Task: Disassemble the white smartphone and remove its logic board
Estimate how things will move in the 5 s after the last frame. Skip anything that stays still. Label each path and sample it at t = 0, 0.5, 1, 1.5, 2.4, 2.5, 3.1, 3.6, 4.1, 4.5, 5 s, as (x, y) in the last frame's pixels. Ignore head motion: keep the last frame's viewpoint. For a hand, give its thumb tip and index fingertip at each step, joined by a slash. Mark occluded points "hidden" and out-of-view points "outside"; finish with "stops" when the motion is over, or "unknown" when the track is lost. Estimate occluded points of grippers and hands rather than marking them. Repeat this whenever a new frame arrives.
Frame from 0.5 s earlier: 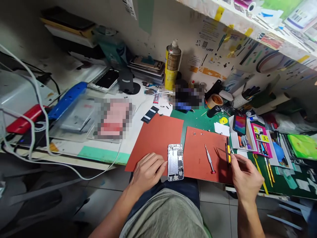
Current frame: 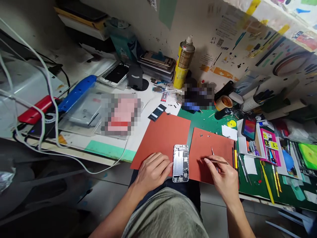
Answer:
metal tweezers: (216, 161) (200, 157) (200, 157) (198, 156) (231, 147) (231, 145) (232, 146) (233, 155) (229, 158) stops
left hand: (170, 163)/(170, 167) (172, 165)/(176, 161) (173, 165)/(177, 161) (173, 165)/(177, 161) (173, 162)/(178, 159) (173, 162)/(178, 159) (172, 162)/(178, 159) (171, 164)/(177, 160) (170, 165)/(177, 161) (170, 165)/(173, 165) (175, 165)/(176, 163)
right hand: (209, 161)/(207, 161) (193, 155)/(192, 153) (192, 154)/(191, 152) (191, 153)/(191, 151) (227, 145)/(225, 144) (227, 143)/(224, 142) (229, 144)/(226, 144) (233, 165)/(231, 160) (224, 170)/(222, 167) (217, 173)/(216, 173) (229, 170)/(226, 172)

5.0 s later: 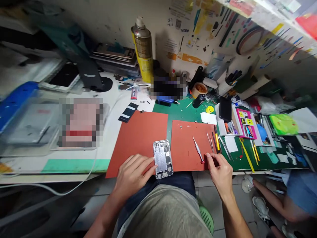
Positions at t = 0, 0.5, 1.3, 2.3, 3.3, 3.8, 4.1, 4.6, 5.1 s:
silver precision screwdriver with red cap: (198, 150) (200, 149) (183, 160) (179, 158) (177, 158) (177, 158) (177, 158) (177, 158) (189, 156)
left hand: (153, 164)/(155, 162) (163, 176)/(163, 162) (162, 181)/(159, 166) (161, 181)/(159, 167) (162, 181)/(160, 167) (162, 181)/(159, 167) (162, 181)/(160, 167) (165, 180)/(165, 169) (163, 180)/(165, 168)
right hand: (209, 155)/(208, 157) (202, 154)/(203, 154) (181, 161)/(182, 158) (178, 160)/(178, 156) (173, 162)/(172, 162) (173, 160)/(171, 161) (172, 160)/(171, 160) (172, 159)/(173, 158) (186, 154)/(192, 155)

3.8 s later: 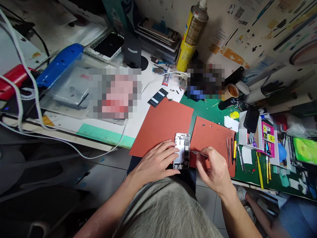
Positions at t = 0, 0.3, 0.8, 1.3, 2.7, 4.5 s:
silver precision screwdriver with red cap: (202, 154) (202, 154) (202, 154) (212, 156) (223, 153) (220, 152)
left hand: (179, 171)/(179, 158) (179, 171)/(180, 157) (182, 171)/(184, 161) (182, 171)/(185, 160) (219, 130)/(217, 132) unknown
right hand: (199, 156)/(198, 156) (198, 155)/(199, 156) (198, 155)/(200, 154) (212, 154)/(218, 156) (229, 150)/(229, 153) (225, 148)/(226, 152)

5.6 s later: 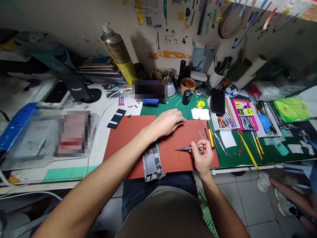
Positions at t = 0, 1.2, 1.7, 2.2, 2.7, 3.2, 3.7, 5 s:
silver precision screwdriver with red cap: (190, 149) (182, 151) (185, 152) (181, 148) (157, 144) (155, 143) (152, 143) (153, 142)
left hand: (183, 123)/(183, 126) (134, 161)/(134, 165) (134, 161)/(135, 165) (139, 164)/(135, 167) stops
right hand: (193, 143)/(197, 146) (184, 157)/(184, 155) (186, 158)/(188, 156) (177, 148)/(187, 141) (154, 145)/(158, 139) (154, 144)/(155, 139) (149, 144)/(150, 146) (151, 143)/(151, 144)

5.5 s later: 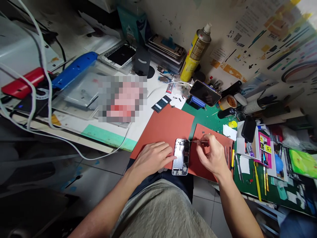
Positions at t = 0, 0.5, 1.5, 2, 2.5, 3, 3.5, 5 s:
silver precision screwdriver with red cap: (202, 142) (201, 142) (204, 146) (202, 144) (200, 141) (199, 141) (199, 142) (217, 157)
left hand: (177, 155)/(167, 157) (177, 155)/(167, 157) (182, 155)/(176, 157) stops
right hand: (199, 143)/(200, 143) (199, 144)/(201, 142) (205, 145)/(209, 147) (201, 144)/(203, 144) (199, 141)/(200, 144) (198, 143)/(199, 144) (198, 143)/(198, 143) (224, 155)/(227, 157)

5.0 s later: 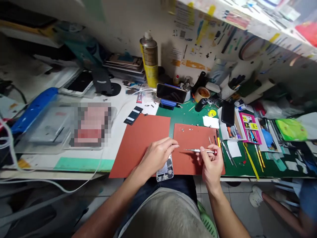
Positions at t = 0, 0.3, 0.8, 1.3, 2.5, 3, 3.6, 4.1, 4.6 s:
silver precision screwdriver with red cap: (200, 151) (200, 158) (199, 158) (199, 158) (190, 150) stops
left hand: (177, 144)/(179, 147) (200, 131)/(199, 134) (204, 129)/(201, 133) (205, 130)/(202, 133) (154, 158)/(152, 163) stops
right hand: (201, 148)/(207, 149) (204, 156)/(210, 157) (204, 156)/(208, 156) (203, 156)/(207, 156) (191, 156)/(189, 155) (205, 136)/(204, 136) (204, 138)/(202, 142) (202, 136)/(201, 139) (207, 140)/(205, 140)

